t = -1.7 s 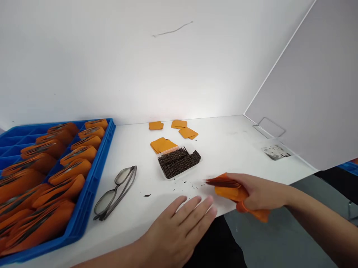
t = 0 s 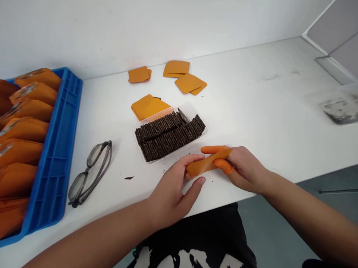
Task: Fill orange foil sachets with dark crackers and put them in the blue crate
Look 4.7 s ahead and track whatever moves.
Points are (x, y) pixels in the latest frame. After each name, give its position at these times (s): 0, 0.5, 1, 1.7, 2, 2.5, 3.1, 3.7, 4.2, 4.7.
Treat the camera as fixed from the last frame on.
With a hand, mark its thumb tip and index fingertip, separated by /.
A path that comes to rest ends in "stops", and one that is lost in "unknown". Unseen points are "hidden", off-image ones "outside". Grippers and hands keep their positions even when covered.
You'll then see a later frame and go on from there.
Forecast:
orange foil sachet: (208, 162) (217, 143) (236, 122) (231, 130) (231, 127) (243, 134) (264, 145) (234, 209) hidden hidden
stack of orange foil sachets: (206, 165) (219, 178) (215, 181) (83, 93) (139, 97) stops
orange foil sachet: hidden hidden hidden hidden hidden hidden (147, 114) (132, 100) stops
left hand: (201, 180)/(202, 157) (206, 179)/(203, 156) (202, 181)/(204, 163) (35, 115)/outside (117, 105)/(127, 96) (147, 126)/(150, 81) (85, 122)/(99, 123) unknown
right hand: (214, 162)/(208, 163) (226, 142)/(221, 160) (245, 119)/(237, 140) (233, 132)/(237, 139) (233, 133)/(236, 140) unknown

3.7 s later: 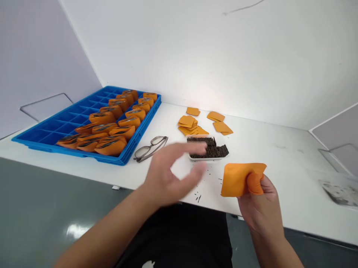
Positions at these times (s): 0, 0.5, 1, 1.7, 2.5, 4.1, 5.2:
right hand: (250, 175)/(240, 180) outside unknown

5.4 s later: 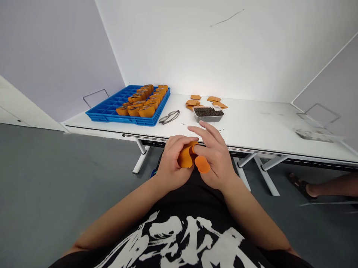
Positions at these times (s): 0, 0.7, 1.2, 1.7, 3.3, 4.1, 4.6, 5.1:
orange foil sachet: (186, 155) (187, 173) (181, 165) (178, 167) (154, 157) (165, 150) (166, 153) (161, 157)
left hand: (193, 160)/(199, 142) (200, 184)/(199, 160) (184, 165)/(191, 165) unknown
right hand: (196, 157)/(193, 159) (200, 158)/(179, 157) (183, 184)/(180, 172) (177, 176)/(178, 170) (213, 103)/(219, 101) (192, 148)/(182, 129) (168, 165)/(177, 154) (161, 170)/(171, 163)

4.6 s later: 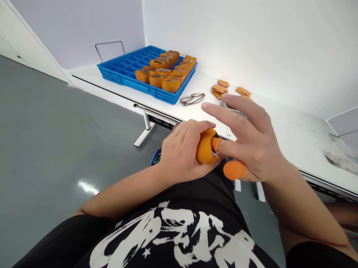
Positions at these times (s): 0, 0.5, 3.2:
orange foil sachet: (206, 146) (201, 150) (230, 145)
left hand: (231, 158)/(215, 129) (207, 157)/(212, 136) (236, 145)/(247, 131)
right hand: (225, 169)/(220, 150) (222, 177)/(209, 159) unknown

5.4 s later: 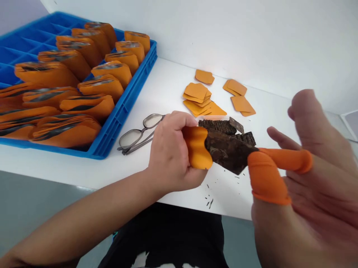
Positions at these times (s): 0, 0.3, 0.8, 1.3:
orange foil sachet: (197, 147) (196, 142) (201, 146) (205, 145)
dark cracker: hidden (224, 145) (222, 157) (215, 139)
left hand: (200, 157)/(198, 129) (201, 151)/(196, 124) (205, 154)/(206, 125) (204, 155)/(204, 125)

